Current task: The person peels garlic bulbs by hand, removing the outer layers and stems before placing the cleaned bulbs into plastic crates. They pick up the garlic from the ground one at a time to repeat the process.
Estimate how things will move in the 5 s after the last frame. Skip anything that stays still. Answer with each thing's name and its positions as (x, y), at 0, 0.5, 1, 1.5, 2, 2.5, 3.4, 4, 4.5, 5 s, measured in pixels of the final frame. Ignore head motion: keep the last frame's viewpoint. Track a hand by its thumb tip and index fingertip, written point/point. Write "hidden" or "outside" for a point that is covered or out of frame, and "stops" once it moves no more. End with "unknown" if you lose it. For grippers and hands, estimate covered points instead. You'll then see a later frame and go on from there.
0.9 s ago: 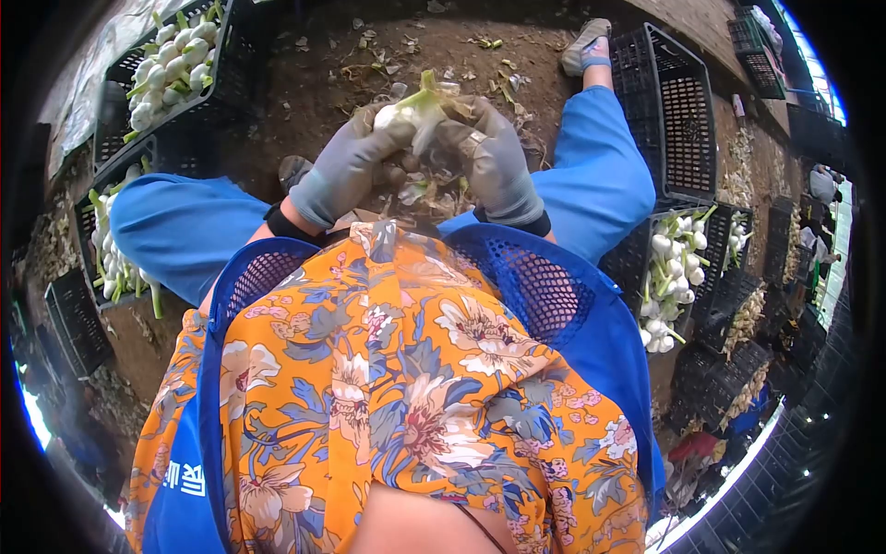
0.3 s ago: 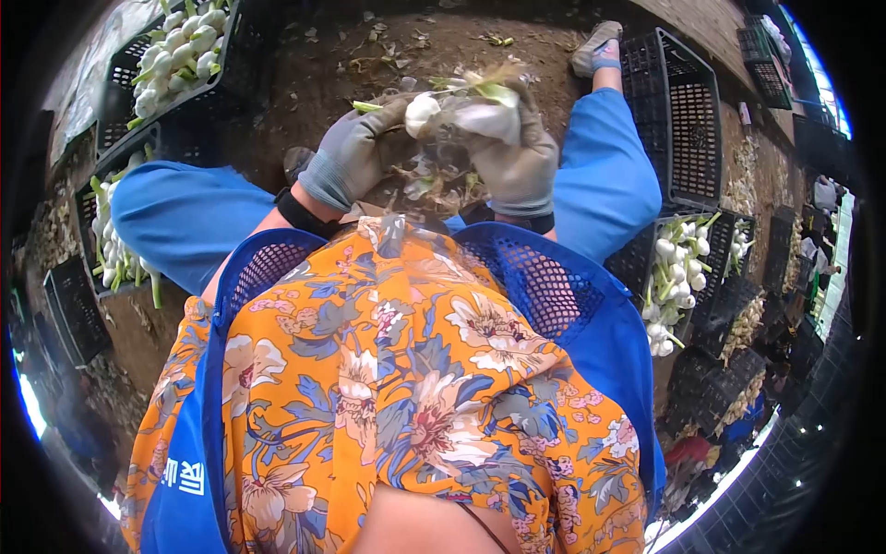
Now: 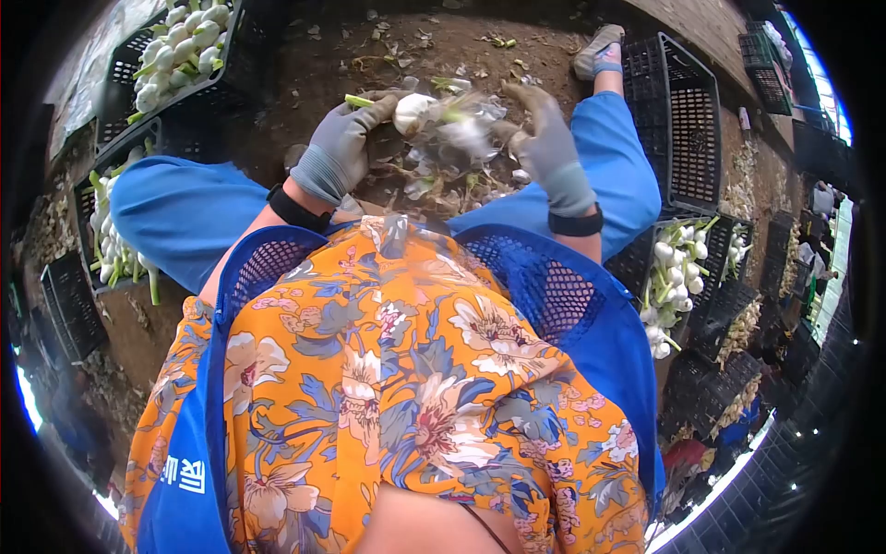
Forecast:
white garlic bulb with green stem: (413, 114) (385, 104) (413, 108) (426, 107) (421, 115) (415, 113) (399, 108) (384, 85) (678, 255) hidden
left hand: (386, 98)/(405, 98) (364, 102)/(381, 97) (395, 93)/(413, 90) (395, 93)/(424, 89) (417, 113)/(431, 105) (420, 119)/(416, 103) (411, 129)/(404, 89) (373, 94)/(386, 65) (451, 74)/(464, 71) (366, 127)/(355, 85)
right hand: (511, 117)/(506, 84) (442, 175)/(429, 164) (427, 117)/(430, 104) (474, 107)/(461, 92) (444, 115)/(447, 103) (446, 125)/(442, 112) (497, 116)/(483, 106) (496, 101)/(487, 98) (684, 251)/(686, 235) (595, 194)/(598, 183)

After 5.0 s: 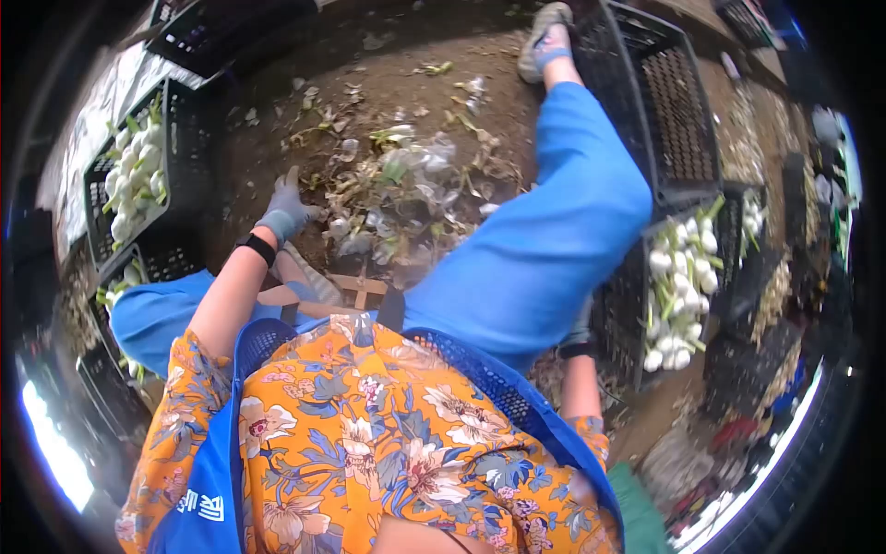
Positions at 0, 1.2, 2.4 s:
pile of garlic peels: (401, 187) (479, 191) hidden
left hand: (317, 206)/(295, 165) (369, 204)/(353, 169) outside
right hand: (570, 215)/(572, 200) (481, 136)/(488, 107) outside

